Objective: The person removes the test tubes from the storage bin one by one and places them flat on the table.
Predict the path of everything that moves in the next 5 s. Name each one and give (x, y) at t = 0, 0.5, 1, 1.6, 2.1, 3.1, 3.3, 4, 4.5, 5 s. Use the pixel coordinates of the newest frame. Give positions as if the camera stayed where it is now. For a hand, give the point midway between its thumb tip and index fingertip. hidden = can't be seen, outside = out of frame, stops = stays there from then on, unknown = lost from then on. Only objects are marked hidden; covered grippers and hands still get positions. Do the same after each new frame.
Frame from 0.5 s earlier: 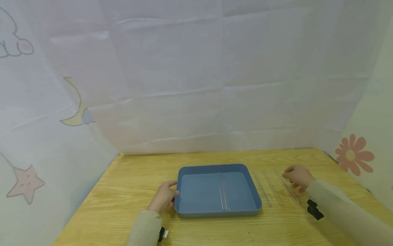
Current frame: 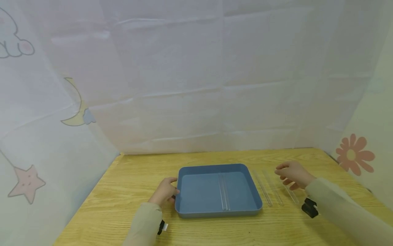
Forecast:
right hand: (281, 170) (270, 168) (260, 169) (249, 171) (242, 174) (234, 179) (231, 179) (229, 184) (229, 181) (227, 185)

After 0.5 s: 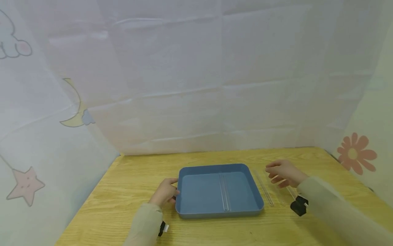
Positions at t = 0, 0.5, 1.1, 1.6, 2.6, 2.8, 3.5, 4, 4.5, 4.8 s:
right hand: (271, 168) (261, 169) (250, 171) (243, 174) (235, 179) (232, 179) (230, 184) (230, 181) (228, 186) (231, 183)

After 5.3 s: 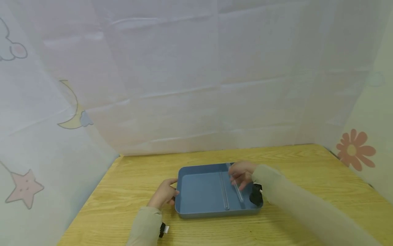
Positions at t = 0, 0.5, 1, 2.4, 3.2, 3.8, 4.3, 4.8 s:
clear test tube: (236, 184) (240, 181) (245, 179) (260, 180) (269, 182) (278, 182) (284, 181) (289, 182)
right hand: (234, 173) (238, 168) (242, 168) (256, 167) (266, 167) (275, 167) (281, 168) (288, 168)

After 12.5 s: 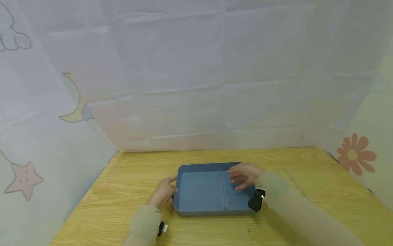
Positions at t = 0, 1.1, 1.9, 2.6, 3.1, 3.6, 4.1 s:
clear test tube: (223, 190) (224, 191) (228, 189) (237, 182) (240, 180) (244, 179) (251, 181)
right hand: (235, 172) (225, 186) (227, 186) (235, 174) (239, 172) (242, 171) (248, 170)

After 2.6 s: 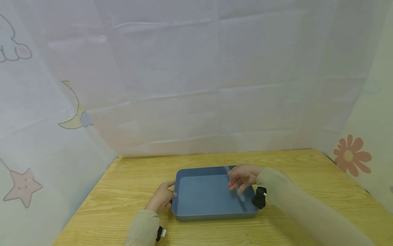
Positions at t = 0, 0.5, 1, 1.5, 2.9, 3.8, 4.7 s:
clear test tube: (235, 184) (238, 183) (241, 182) (248, 183) (260, 183) (268, 184) (275, 183)
right hand: (233, 177) (237, 175) (240, 173) (246, 173) (259, 174) (267, 175) (275, 174)

